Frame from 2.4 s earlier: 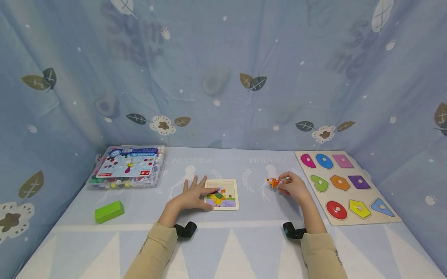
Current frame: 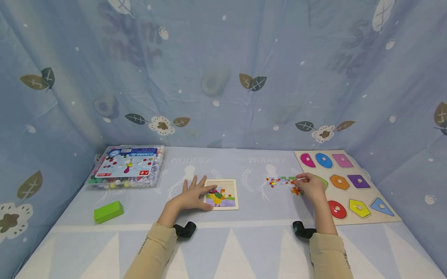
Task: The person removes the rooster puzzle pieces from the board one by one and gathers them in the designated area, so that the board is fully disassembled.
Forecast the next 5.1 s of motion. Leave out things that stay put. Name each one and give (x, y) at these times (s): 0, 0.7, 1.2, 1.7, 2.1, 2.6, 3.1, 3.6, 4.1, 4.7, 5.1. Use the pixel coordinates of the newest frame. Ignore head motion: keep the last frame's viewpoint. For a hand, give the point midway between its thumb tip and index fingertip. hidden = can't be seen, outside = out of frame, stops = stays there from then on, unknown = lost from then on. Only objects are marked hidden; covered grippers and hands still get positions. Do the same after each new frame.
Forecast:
green and yellow puzzle piece: (220, 195) (220, 195) (220, 195) (220, 195) (220, 195) (220, 195) (220, 194) (222, 193) (234, 190) (253, 189) (263, 189)
right hand: (294, 180) (277, 176) (261, 176) (239, 179) (227, 183) (218, 193) (218, 193) (222, 186) (234, 183) (252, 183) (263, 182)

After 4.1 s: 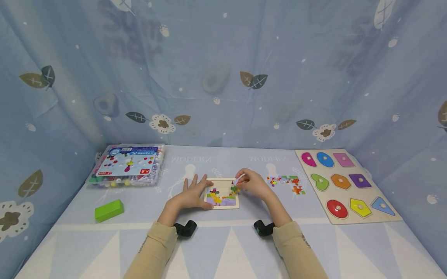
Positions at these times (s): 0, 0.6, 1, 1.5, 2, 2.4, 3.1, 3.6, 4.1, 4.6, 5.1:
green and yellow puzzle piece: (234, 189) (253, 189) (263, 188) (275, 185) (284, 188) (285, 191) stops
right hand: (234, 183) (252, 182) (263, 181) (275, 178) (283, 181) (285, 185) (282, 178) (276, 175) (260, 176) (236, 178) (220, 184)

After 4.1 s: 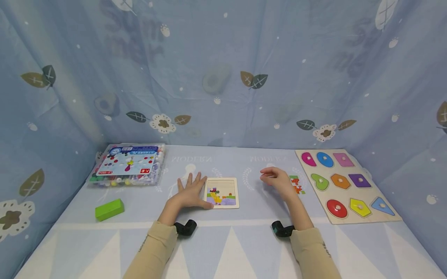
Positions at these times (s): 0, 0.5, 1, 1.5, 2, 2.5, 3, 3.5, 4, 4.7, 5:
dark purple and yellow puzzle piece: (213, 192) (213, 192) (213, 192) (213, 192) (213, 192) (218, 190) (236, 186) (255, 184) (270, 182) (275, 189) (275, 189)
right hand: (260, 175) (236, 178) (220, 184) (213, 192) (212, 191) (219, 186) (237, 183) (257, 182) (273, 179) (275, 185) (275, 185)

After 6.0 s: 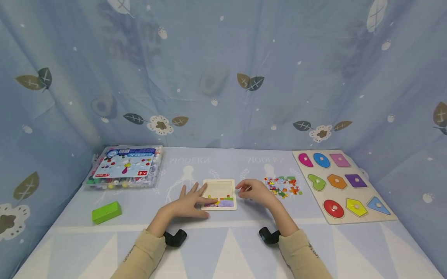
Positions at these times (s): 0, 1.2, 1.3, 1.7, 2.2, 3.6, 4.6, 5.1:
lavender puzzle piece with green stripe: (228, 202) (232, 198) (234, 197) (252, 192) (267, 196) (300, 200) stops
right hand: (236, 193) (231, 195) (233, 194) (251, 190) (267, 191) (300, 196) (291, 187) (270, 185)

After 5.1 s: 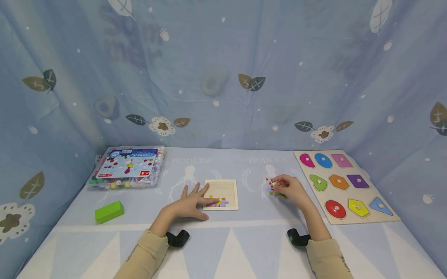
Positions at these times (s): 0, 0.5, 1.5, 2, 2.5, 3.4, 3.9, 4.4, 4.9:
yellow and lavender puzzle piece: (221, 203) (221, 203) (221, 203) (218, 202) (220, 201) (254, 191) (274, 190) (285, 194) (289, 201)
left hand: (211, 209) (209, 205) (207, 201) unknown
right hand: (271, 185) (244, 187) (220, 202) (220, 205) (221, 203) (254, 191) (274, 190) (287, 194) (290, 200)

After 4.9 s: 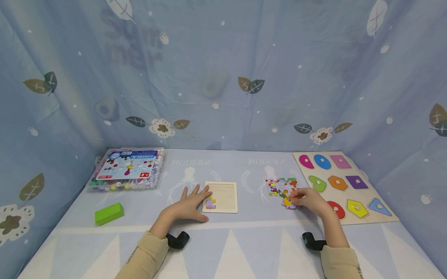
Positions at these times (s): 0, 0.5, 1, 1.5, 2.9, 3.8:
right hand: (289, 201) (288, 200) (266, 190) (237, 193) (211, 200) unknown

